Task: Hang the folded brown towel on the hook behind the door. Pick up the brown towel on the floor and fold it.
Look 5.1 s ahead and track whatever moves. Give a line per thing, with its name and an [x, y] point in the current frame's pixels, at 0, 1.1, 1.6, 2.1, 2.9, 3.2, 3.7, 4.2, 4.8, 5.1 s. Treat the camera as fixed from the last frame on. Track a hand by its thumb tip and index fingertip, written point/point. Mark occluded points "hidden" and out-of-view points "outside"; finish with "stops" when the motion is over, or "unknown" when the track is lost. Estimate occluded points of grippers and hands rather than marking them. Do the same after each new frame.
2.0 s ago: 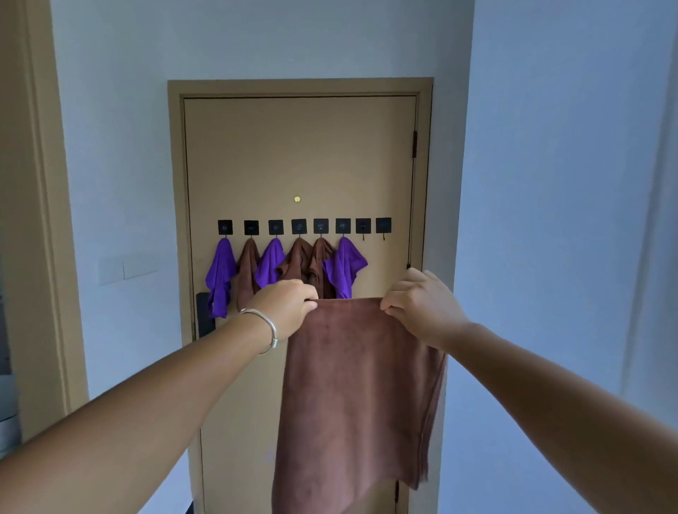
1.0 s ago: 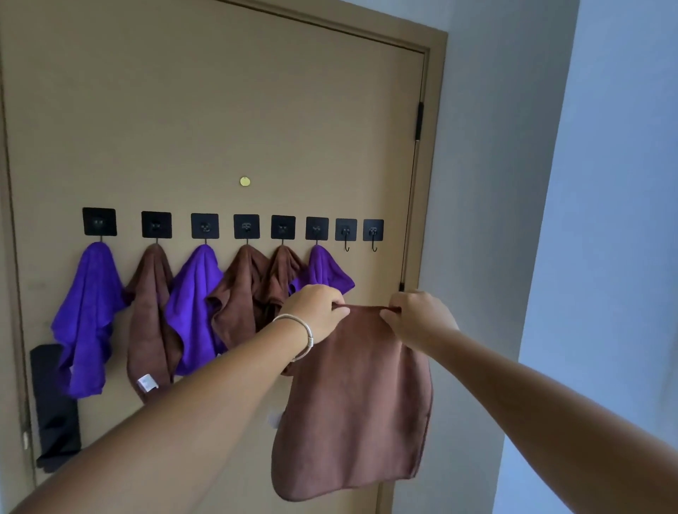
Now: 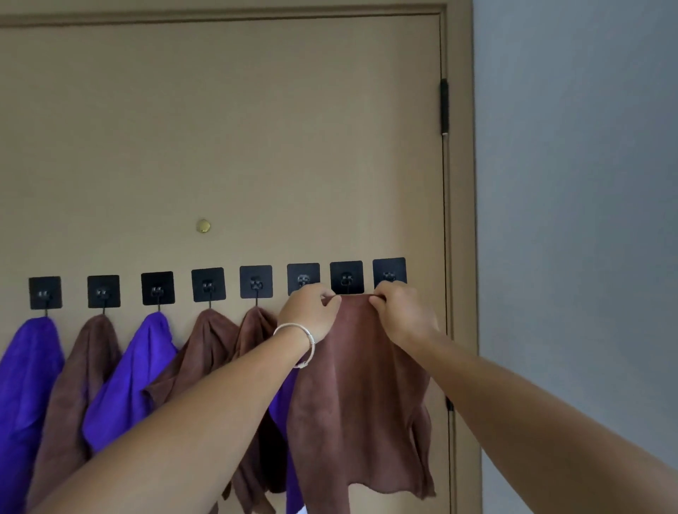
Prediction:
brown towel: [358, 397] [367, 404] [352, 403] [368, 431] [368, 431] hidden hidden hidden hidden hidden
left hand: [337, 294]/[339, 305] [343, 333]/[351, 321] [338, 326]/[340, 308] [354, 358]/[348, 318] outside/[506, 466] unknown
right hand: [374, 293]/[375, 301] [365, 328]/[358, 327] [365, 342]/[363, 340] [387, 374]/[395, 348] outside unknown

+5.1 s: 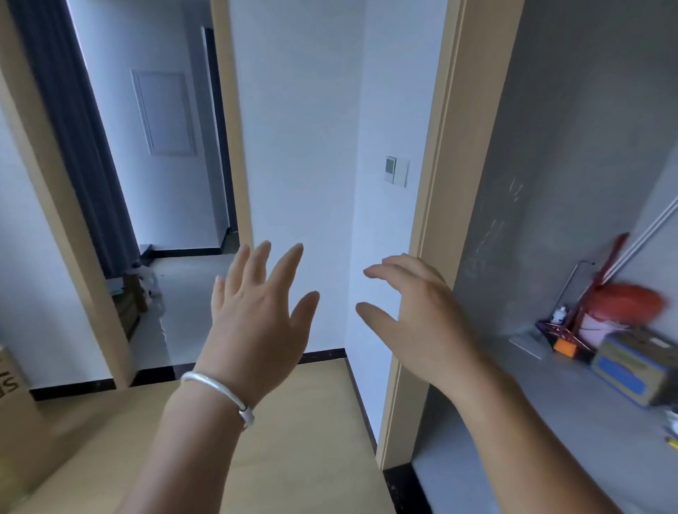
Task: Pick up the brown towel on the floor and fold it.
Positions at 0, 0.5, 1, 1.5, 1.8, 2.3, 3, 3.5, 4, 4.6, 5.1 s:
left hand: [313, 285]/[296, 232] [366, 214]/[352, 184] [311, 199]/[302, 178] [197, 177]/[186, 160] [129, 191]/[111, 174] [29, 213]/outside outside outside outside outside outside
right hand: [361, 303]/[362, 271] [391, 226]/[390, 209] [332, 208]/[332, 196] [220, 185]/[218, 175] [150, 196]/[144, 187] [53, 212]/[38, 206] outside outside outside outside outside

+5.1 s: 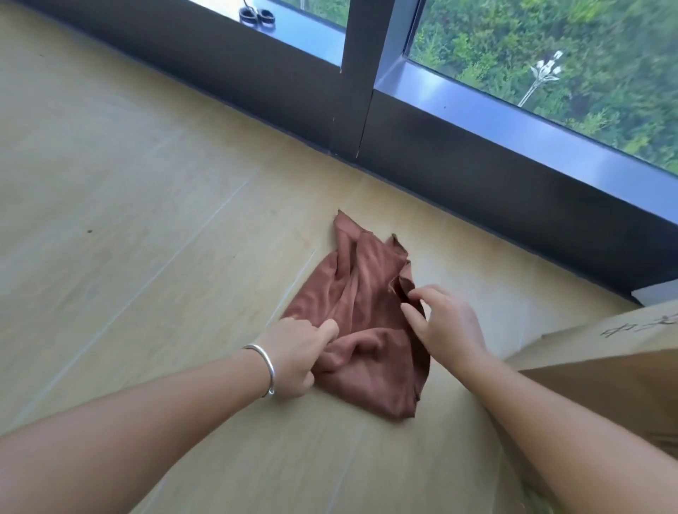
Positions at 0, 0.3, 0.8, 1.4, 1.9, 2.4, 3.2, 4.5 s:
brown towel: [360, 323] [303, 403] [298, 407] [292, 406] [289, 395] [227, 381] hidden outside
left hand: [307, 362]/[325, 341] [264, 498]/[249, 464] [328, 362]/[323, 366] [271, 309]/[281, 298] [261, 330]/[259, 324] outside unknown
right hand: [406, 305]/[408, 297] [397, 355]/[396, 331] [380, 339]/[376, 321] [309, 384]/[339, 370] [383, 345]/[378, 335] [477, 128]/[439, 105] unknown

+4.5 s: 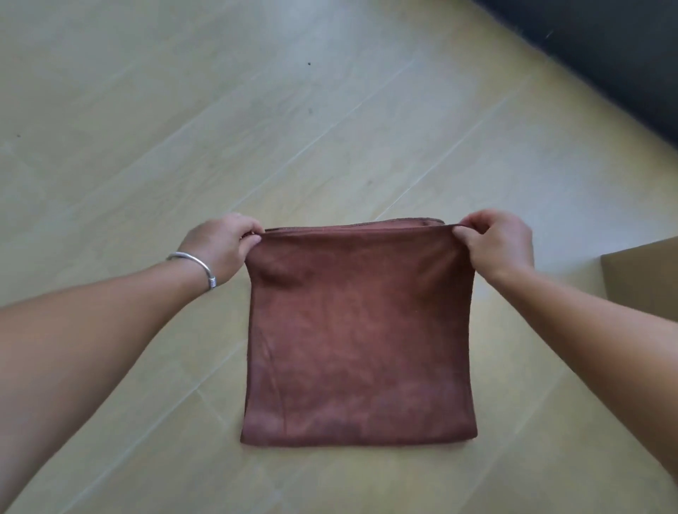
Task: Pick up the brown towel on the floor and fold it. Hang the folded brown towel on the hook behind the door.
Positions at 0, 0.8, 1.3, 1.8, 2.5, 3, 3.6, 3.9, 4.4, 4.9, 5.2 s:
brown towel: [360, 334] [359, 318] [355, 307] [354, 302] hidden hidden hidden hidden hidden hidden hidden
left hand: [256, 235]/[261, 234] [280, 225]/[274, 217] [313, 412]/[308, 376] [280, 390]/[281, 393] unknown
right hand: [456, 227]/[457, 230] [434, 217]/[435, 214] [406, 399]/[398, 372] [424, 387]/[416, 384] unknown

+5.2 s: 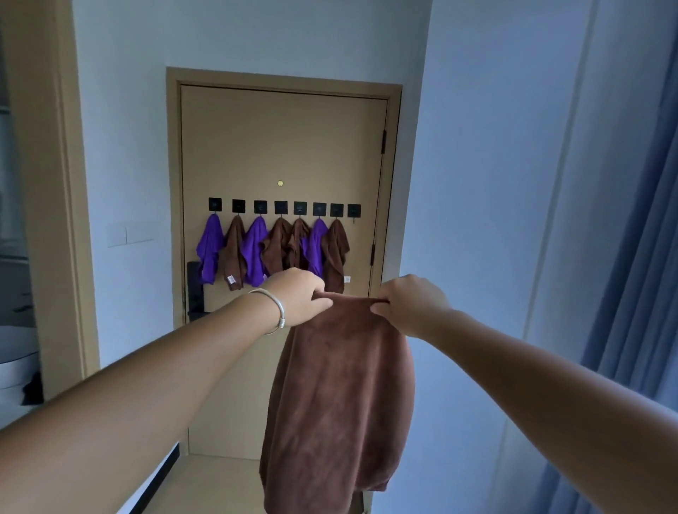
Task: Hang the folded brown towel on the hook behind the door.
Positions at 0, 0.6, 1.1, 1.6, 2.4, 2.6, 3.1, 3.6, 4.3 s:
brown towel: [339, 401] [344, 311] [349, 282] [350, 255] [351, 249] [350, 254] [351, 255] [348, 255] [347, 249]
left hand: [330, 297]/[307, 305] [334, 260]/[331, 265] [346, 240]/[346, 243] [348, 224]/[348, 224] [349, 220]/[351, 222] [350, 224]/[352, 226] [348, 233]/[350, 234] [341, 245]/[346, 240] [330, 266]/[333, 261]
right hand: [372, 300]/[387, 308] [359, 256]/[359, 260] [364, 239]/[365, 245] [361, 222]/[363, 227] [359, 218]/[362, 217] [358, 228]/[360, 226] [352, 234]/[352, 227] [350, 246]/[349, 239] [343, 267]/[347, 255]

